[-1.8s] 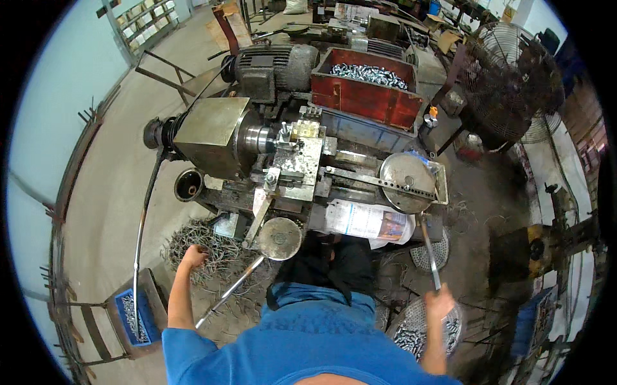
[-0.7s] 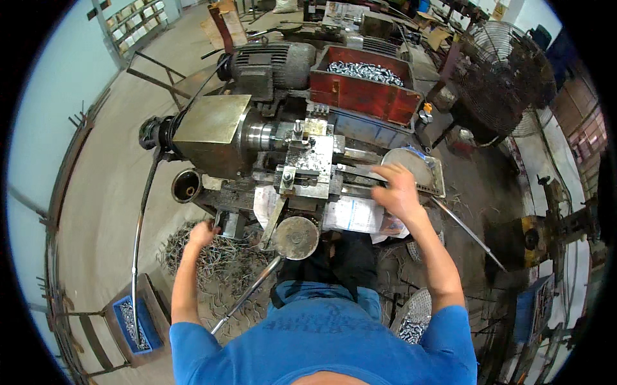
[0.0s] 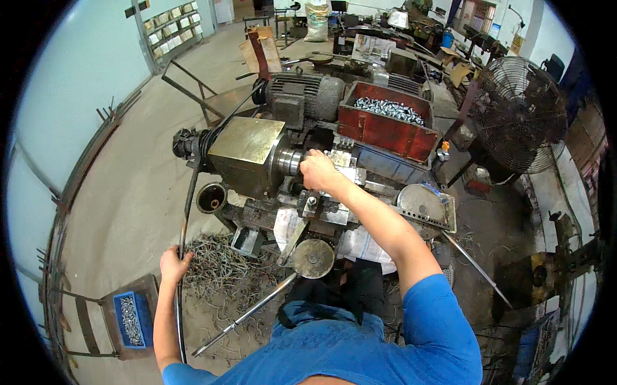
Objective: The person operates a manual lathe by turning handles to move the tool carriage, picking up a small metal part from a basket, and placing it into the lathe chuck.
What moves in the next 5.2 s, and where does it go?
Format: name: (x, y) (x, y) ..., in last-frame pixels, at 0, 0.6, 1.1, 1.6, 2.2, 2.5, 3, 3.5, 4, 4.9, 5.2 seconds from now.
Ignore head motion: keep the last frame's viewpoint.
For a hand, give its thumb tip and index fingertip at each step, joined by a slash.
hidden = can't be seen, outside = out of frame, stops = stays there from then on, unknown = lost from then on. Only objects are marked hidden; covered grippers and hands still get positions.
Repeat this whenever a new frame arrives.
long bent steel chuck clamping lever: (181, 255) (182, 236) (182, 245) (182, 245) (182, 245) (182, 245) (182, 245) (182, 245) (182, 245) (183, 250) (150, 233)
small shiny metal part: hidden hidden hidden hidden (410, 344) (423, 292) (343, 254) (343, 246) (322, 230) (306, 167) (309, 166)
left hand: (192, 255)/(179, 252) (189, 246)/(184, 245) (197, 203)/(199, 188) (240, 214)/(243, 202) (262, 225)/(266, 210) (310, 249)/(311, 243) (337, 252)/(340, 254) (340, 244)/(332, 256) (259, 231)/(262, 233) (187, 268)/(178, 259) (142, 249)/(141, 245)
right hand: (311, 179)/(312, 173) (371, 215)/(363, 192) (440, 337)/(442, 334) (396, 362)/(400, 358) (401, 349)/(406, 347) (400, 311)/(405, 297) (348, 291)/(344, 281) (341, 274)/(340, 268) (333, 248)/(324, 232) (311, 179)/(312, 173) (313, 179)/(314, 172)

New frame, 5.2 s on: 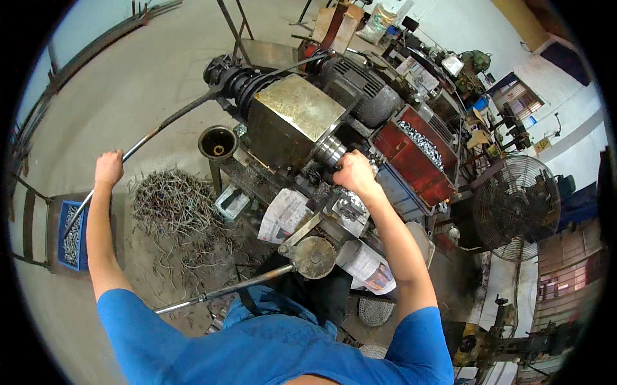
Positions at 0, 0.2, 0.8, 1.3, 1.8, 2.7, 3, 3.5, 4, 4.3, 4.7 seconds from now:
straight chrome carriage feed lever: (432, 320) (432, 320) (436, 322) (410, 323) (386, 317) (441, 326) stops
long bent steel chuck clamping lever: (133, 150) (135, 151) (139, 163) (139, 163) (139, 163) (139, 163) (139, 163) (139, 163) (171, 172) (173, 171) (160, 160)
short black lathe switch handle: hidden hidden (217, 179) (164, 212) (182, 214) (223, 193) (219, 192) hidden hidden hidden hidden
steel lathe tool carriage: (351, 209) (351, 209) (351, 209) (341, 190) (354, 193) (354, 199) stops
small shiny metal part: (342, 162) (342, 161) (342, 161) (342, 161) (342, 161) (342, 161) (342, 161) (339, 156) (340, 158) (446, 146) hidden
left hand: (117, 165)/(118, 160) (130, 156)/(131, 149) (217, 195)/(218, 192) (173, 219)/(171, 218) (184, 222)/(182, 223) (230, 200)/(218, 200) (225, 204)/(216, 196) (154, 146)/(149, 139) (173, 185)/(170, 185) (180, 182)/(178, 184) (171, 169)/(172, 170)
right hand: (340, 176)/(342, 170) (347, 186)/(347, 172) (417, 298)/(424, 288) (405, 330)/(409, 330) (366, 338)/(370, 339) (377, 323)/(385, 316) (397, 292)/(404, 281) (334, 174)/(336, 167) (338, 171)/(341, 168) (429, 168)/(434, 150) (444, 269)/(456, 254)

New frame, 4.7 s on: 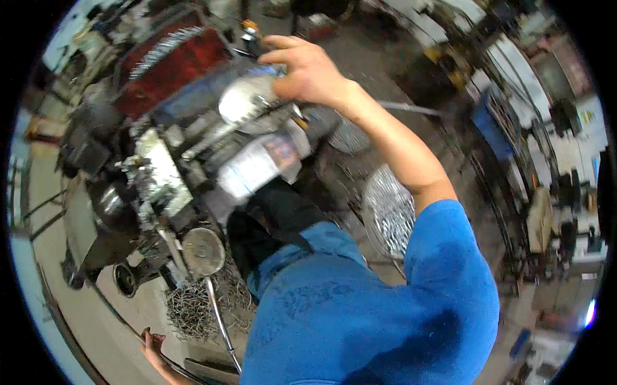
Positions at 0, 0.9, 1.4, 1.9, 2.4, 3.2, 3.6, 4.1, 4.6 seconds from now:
straight chrome carriage feed lever: (393, 106) (393, 106) (393, 106) (393, 106) (393, 106) (393, 106) (393, 106) (393, 106) (366, 105)
long bent steel chuck clamping lever: (140, 338) (136, 335) (159, 362) (159, 362) (159, 362) (154, 343) (142, 354) (145, 360) (145, 360)
small shiny metal part: hidden (390, 212) (335, 182) (188, 246) (162, 252) (131, 185) (130, 183) (125, 190) (125, 190)
left hand: (145, 331)/(147, 328) (141, 329)/(144, 325) (135, 310)/(130, 302) (190, 245)/(207, 246) (163, 255)/(174, 252) (175, 347)/(180, 354) (163, 371)/(161, 373) (159, 313)/(154, 316) (172, 288)/(168, 290)
right hand: (281, 84)/(268, 60) (396, 231)/(391, 222) (350, 210)/(336, 191) (225, 255)/(200, 251) (191, 249)/(171, 251) (142, 188)/(138, 184) (139, 186)/(139, 181) (169, 174)/(154, 169) (366, 106)/(361, 91)

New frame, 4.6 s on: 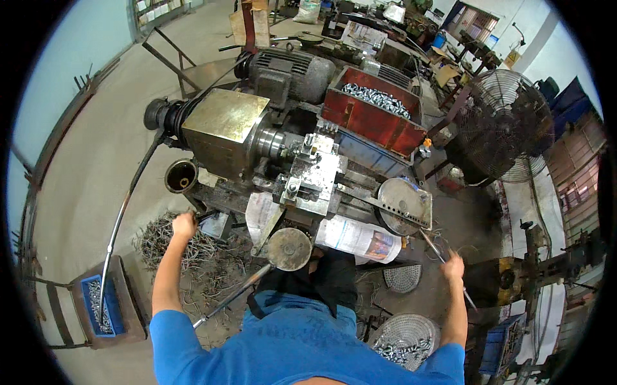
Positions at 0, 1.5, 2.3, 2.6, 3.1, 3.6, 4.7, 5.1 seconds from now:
long bent steel chuck clamping lever: (118, 223) (118, 223) (118, 223) (127, 218) (147, 231) (146, 225) (136, 212) (145, 243)
small shiny metal part: hidden hidden hidden hidden hidden hidden (395, 344) (350, 245)
left hand: (196, 223)/(191, 219) (202, 223)/(196, 217) (189, 215)/(183, 208) (131, 221)/(121, 220) (156, 240)/(151, 245) (152, 237)/(151, 238) (142, 226)/(139, 218) (272, 219)/(275, 223)
right hand: (444, 268)/(449, 255) (428, 274)/(441, 259) (348, 195)/(348, 176) (288, 165)/(288, 157) (296, 161)/(299, 153) (389, 184)/(390, 160) (396, 345)/(399, 344) (359, 277)/(354, 258)

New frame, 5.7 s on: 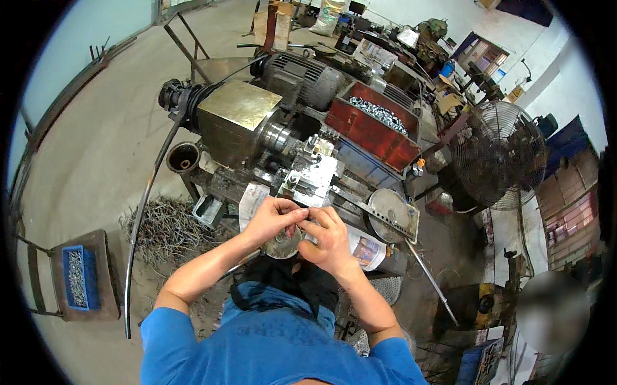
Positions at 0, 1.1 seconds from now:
small shiny metal part: (306, 212) (291, 146)
left hand: (305, 212)/(304, 218) (147, 232)/(138, 231)
right hand: (307, 242)/(301, 222) (292, 158)/(292, 152)

